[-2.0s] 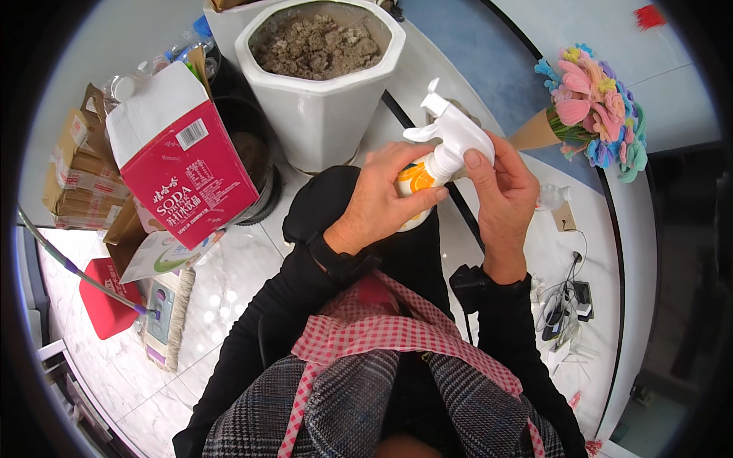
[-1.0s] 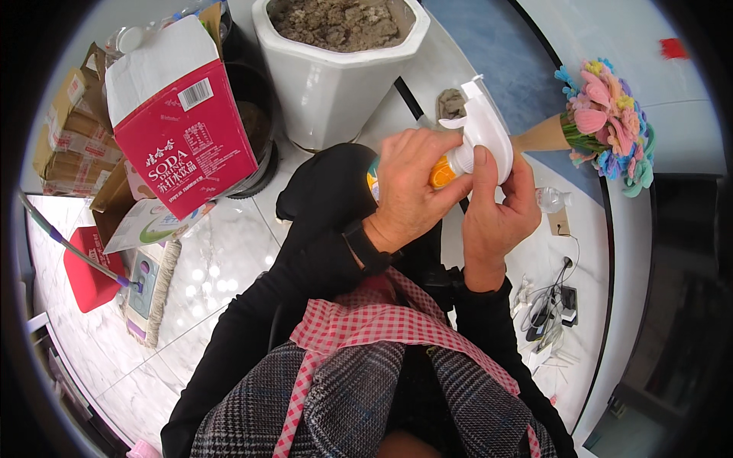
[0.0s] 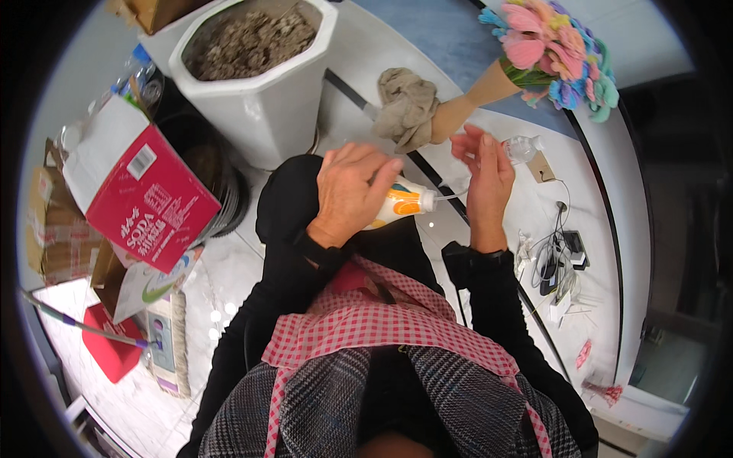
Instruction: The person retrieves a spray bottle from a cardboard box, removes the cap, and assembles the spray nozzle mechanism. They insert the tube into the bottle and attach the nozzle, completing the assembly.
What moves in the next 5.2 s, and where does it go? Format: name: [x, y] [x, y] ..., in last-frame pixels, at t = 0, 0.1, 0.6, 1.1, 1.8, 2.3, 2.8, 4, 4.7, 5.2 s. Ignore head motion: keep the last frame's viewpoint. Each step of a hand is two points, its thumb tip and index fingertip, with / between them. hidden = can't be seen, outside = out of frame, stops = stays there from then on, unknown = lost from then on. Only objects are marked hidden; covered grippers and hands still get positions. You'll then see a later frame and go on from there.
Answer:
white bottle with orange and teal label: [395, 203] [397, 203] [361, 203] [364, 193] [362, 202] [359, 176] [348, 124] [341, 126] [345, 125] [350, 126]
white trigger spray nozzle with tube: [432, 251] [431, 262] [431, 262] [431, 262] [428, 272] [560, 245] [664, 141] [594, 30] [390, 66] [385, 71]
left hand: [397, 165]/[390, 168] [394, 165]/[388, 168] [354, 153]/[361, 167] [367, 159]/[359, 163] [365, 249]/[377, 166] [370, 204]/[373, 142] [370, 144]/[350, 94] [356, 145]/[331, 94] [362, 144]/[336, 94] [365, 145]/[339, 97]
right hand: [489, 137]/[470, 127] [502, 153]/[480, 146] [469, 230]/[466, 226] [416, 279]/[426, 283] [414, 272]/[418, 278] [547, 264]/[534, 232] [687, 186]/[649, 108] [649, 63]/outside [410, 80]/[381, 65] [396, 86]/[378, 73]

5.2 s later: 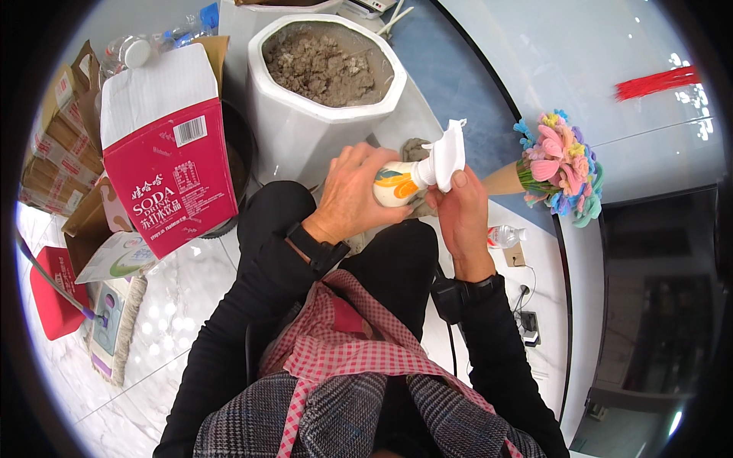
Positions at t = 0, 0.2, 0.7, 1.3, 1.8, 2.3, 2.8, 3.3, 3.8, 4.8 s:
white bottle with orange and teal label: [394, 185] [393, 185] [395, 186] [395, 213] [389, 175] [387, 173] [384, 172] [385, 173] [387, 175] [395, 196]
white trigger spray nozzle with tube: [448, 155] [445, 149] [446, 147] [452, 159] [441, 140] [437, 140] [423, 132] [418, 132] [426, 133] [438, 154]
left hand: [400, 205]/[395, 158] [401, 206]/[396, 159] [406, 213]/[398, 164] [410, 236]/[414, 187] [402, 191]/[390, 149] [402, 189]/[388, 148] [399, 189]/[384, 146] [397, 190]/[383, 148] [398, 194]/[387, 153] [405, 218]/[401, 167]
right hand: [454, 171]/[435, 151] [443, 177]/[432, 149] [433, 172]/[434, 147] [438, 187]/[438, 154] [414, 161]/[429, 143] [407, 161]/[417, 140] [417, 163]/[410, 142] [418, 163]/[421, 137] [410, 159]/[417, 149] [433, 188]/[428, 157]

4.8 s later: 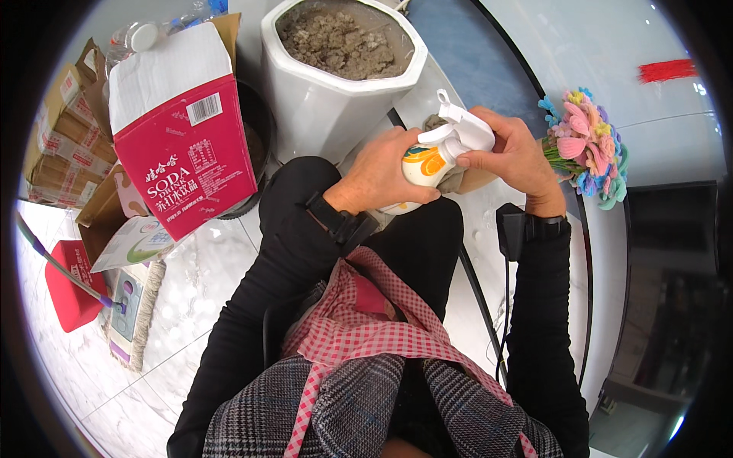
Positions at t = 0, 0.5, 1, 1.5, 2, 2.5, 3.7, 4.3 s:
white bottle with orange and teal label: [419, 171] [416, 152] [418, 154] [420, 173] [410, 143] [418, 176] [417, 204] [410, 185]
white trigger spray nozzle with tube: [463, 127] [460, 111] [456, 112] [468, 120] [457, 108] [467, 118] [470, 138] [442, 126]
left hand: [429, 194]/[425, 141] [419, 167]/[413, 129] [425, 174]/[415, 132] [437, 197]/[431, 142] [422, 158]/[404, 123] [437, 196]/[438, 144] [427, 220]/[447, 153] [434, 196]/[430, 152]
right hand: [459, 162]/[452, 131] [431, 127]/[454, 123] [457, 141]/[447, 124] [460, 145]/[448, 121] [432, 124]/[441, 112] [452, 142]/[433, 115] [460, 164]/[444, 128] [451, 156]/[441, 121]

